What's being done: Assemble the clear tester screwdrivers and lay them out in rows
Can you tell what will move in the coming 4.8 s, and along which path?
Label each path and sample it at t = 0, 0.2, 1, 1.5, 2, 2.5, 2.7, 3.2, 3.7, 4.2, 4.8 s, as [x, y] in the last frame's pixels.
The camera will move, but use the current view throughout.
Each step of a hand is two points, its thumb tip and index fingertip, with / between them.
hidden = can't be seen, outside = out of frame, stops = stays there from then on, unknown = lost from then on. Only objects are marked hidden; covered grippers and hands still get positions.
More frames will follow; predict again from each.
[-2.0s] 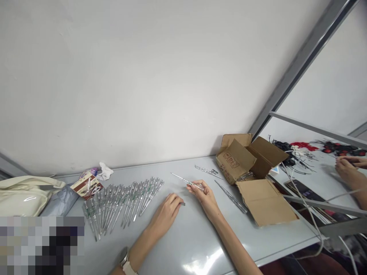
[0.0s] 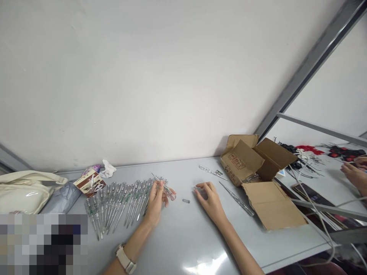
clear tester screwdriver: [163, 186] [161, 185] [165, 187] [174, 195] [168, 186] [170, 188] [171, 189] [175, 192] [177, 199] stops
small metal end cap: hidden hidden hidden hidden [197, 191] [196, 190] [189, 193] [190, 198] hidden hidden hidden
left hand: [163, 181]/[164, 186] [163, 180]/[162, 186] [169, 183]/[166, 186] [176, 189]/[175, 192] [169, 183]/[166, 185] [173, 185]/[170, 186] [174, 186]/[170, 187] [176, 188]/[173, 189] [179, 193]/[178, 197] [177, 193]/[180, 196] [176, 189]/[180, 197]
right hand: [197, 190]/[196, 188] [187, 202]/[186, 199] [187, 198]/[185, 197] [186, 205]/[188, 201] [201, 188]/[204, 190] [195, 191]/[196, 191] [191, 194]/[191, 193] [190, 198]/[191, 199] [189, 209]/[183, 206] [193, 205]/[186, 204] [192, 207]/[189, 211]

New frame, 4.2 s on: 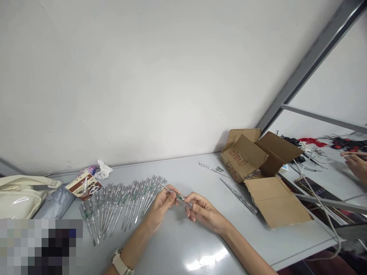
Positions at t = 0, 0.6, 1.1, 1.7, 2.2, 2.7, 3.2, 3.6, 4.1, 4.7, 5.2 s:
clear tester screwdriver: [178, 196] [176, 197] [179, 196] [177, 196] [174, 196] [181, 189] [176, 207] [168, 204] [167, 205] [167, 208] [168, 209]
large clear screwdriver: [239, 196] [239, 196] [239, 196] [239, 196] [239, 196] [239, 196] [239, 196] [239, 196] [232, 200] [218, 218] [219, 222]
left hand: [176, 193]/[179, 195] [175, 188]/[179, 196] [176, 193]/[180, 195] [174, 189]/[177, 195] [176, 192]/[178, 195] [177, 193]/[183, 198] [183, 208]/[189, 208] [178, 204]/[184, 202] [180, 205]/[182, 203] [178, 208]/[183, 210] [179, 209]/[184, 214]
right hand: [193, 205]/[186, 204] [192, 207]/[189, 210] [196, 200]/[191, 201] [193, 202]/[187, 203] [195, 195]/[187, 192] [200, 191]/[193, 190] [195, 205]/[186, 205] [235, 198]/[227, 189] [234, 202]/[230, 198] [221, 221]/[211, 213] [222, 224]/[213, 221]

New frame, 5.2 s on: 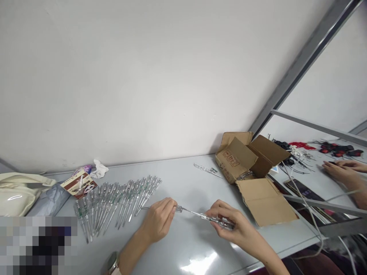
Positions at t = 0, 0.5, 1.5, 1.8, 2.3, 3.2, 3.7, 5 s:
clear tester screwdriver: [162, 208] [161, 208] [162, 212] [160, 210] [162, 213] [163, 214] hidden [153, 201]
large clear screwdriver: [209, 218] [209, 219] [207, 222] [204, 222] [207, 222] [210, 221] [215, 209] [191, 198]
left hand: [172, 209]/[177, 213] [172, 207]/[175, 212] [181, 216]/[178, 216] [178, 213]/[176, 215] [182, 215]/[178, 216] [186, 219]/[179, 218] unknown
right hand: [213, 223]/[205, 220] [212, 221]/[204, 218] [203, 221]/[202, 227] [204, 222]/[196, 220] [203, 215]/[203, 232] [202, 221]/[205, 233] [218, 210]/[209, 201] [198, 172]/[197, 172]

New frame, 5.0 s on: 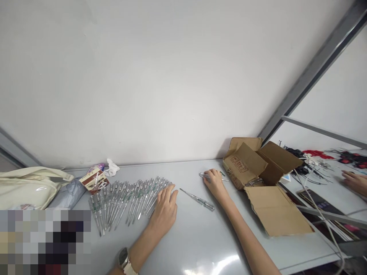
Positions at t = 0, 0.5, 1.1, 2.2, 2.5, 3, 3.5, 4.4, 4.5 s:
large clear screwdriver: [198, 200] [198, 200] [195, 199] [222, 202] stops
clear tester screwdriver: [213, 177] [195, 189] [174, 200] [173, 215] [174, 214] [175, 215] [176, 216] [180, 217] [180, 217]
small green tester insert: hidden [221, 174] [221, 174] [222, 171] [221, 171] [223, 173] [222, 173] [182, 198] [183, 199]
left hand: [170, 202]/[179, 193] [180, 204]/[181, 190] [178, 197]/[182, 194] [184, 211]/[188, 208] [184, 212]/[188, 209] [185, 214]/[190, 209] [186, 216]/[190, 214] [182, 202]/[186, 199] [182, 202]/[186, 203]
right hand: [205, 176]/[204, 175] [196, 177]/[195, 170] [186, 194]/[188, 193] [219, 171]/[220, 173] [220, 173]/[218, 172] [226, 173]/[223, 173] [227, 175]/[223, 177] [185, 201]/[186, 202] [185, 201]/[185, 203]

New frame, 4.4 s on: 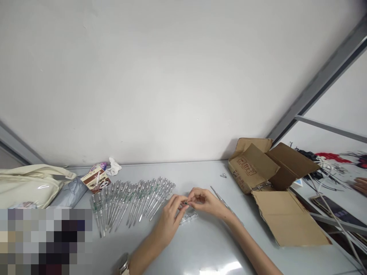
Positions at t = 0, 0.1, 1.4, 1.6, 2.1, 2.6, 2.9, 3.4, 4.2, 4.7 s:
clear tester screwdriver: [183, 221] [183, 221] [183, 221] [183, 221] [183, 221] [183, 221] [183, 221] [183, 221] [174, 209] [168, 203]
small green tester insert: [186, 202] [187, 203] [180, 193] [180, 193] [182, 195] [185, 198] [185, 198] [186, 197] [195, 190] [190, 194]
left hand: [185, 205]/[189, 202] [185, 205]/[189, 206] [178, 194]/[177, 193] [178, 193]/[177, 193] [179, 194]/[179, 195] [182, 198]/[181, 199] [182, 199]/[182, 200] [180, 198]/[178, 195] [183, 207]/[189, 201] [178, 200]/[182, 194]
right hand: [188, 204]/[189, 205] [188, 205]/[188, 206] [188, 195]/[186, 195] [190, 193]/[187, 193] [187, 198]/[184, 195] [187, 198]/[185, 195] [188, 198]/[185, 195] [188, 197]/[186, 195] [198, 189]/[196, 188] [194, 192]/[192, 192]

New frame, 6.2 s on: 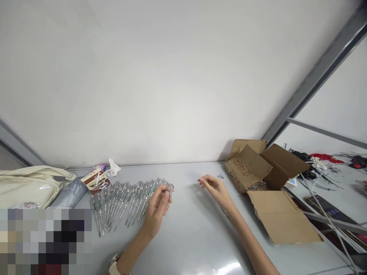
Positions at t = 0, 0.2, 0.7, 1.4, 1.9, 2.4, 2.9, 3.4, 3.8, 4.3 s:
clear tester screwdriver: [164, 198] [168, 211] [171, 215] [173, 223] [173, 221] [171, 214] [174, 212] [175, 213] [173, 212] [172, 211]
small metal cylinder: [220, 177] [220, 177] [219, 177] [187, 201] [185, 205] hidden hidden hidden hidden hidden
small metal end cap: hidden hidden hidden [220, 174] [220, 174] [220, 174] [220, 174] [221, 175] [213, 175] [182, 195]
left hand: [167, 192]/[172, 194] [170, 192]/[176, 199] [176, 194]/[182, 203] [186, 204]/[187, 212] [188, 208]/[186, 213] [185, 200]/[182, 206] [184, 199]/[184, 206] [187, 201]/[184, 208] [186, 201]/[184, 209] [183, 198]/[183, 203]
right hand: [201, 180]/[199, 183] [222, 176]/[220, 174] [219, 179]/[218, 179] [190, 201]/[191, 200] [187, 206]/[188, 205] [192, 190]/[182, 200] [200, 183]/[194, 183] [221, 175]/[218, 177] [212, 175]/[212, 177] [185, 195]/[181, 191]

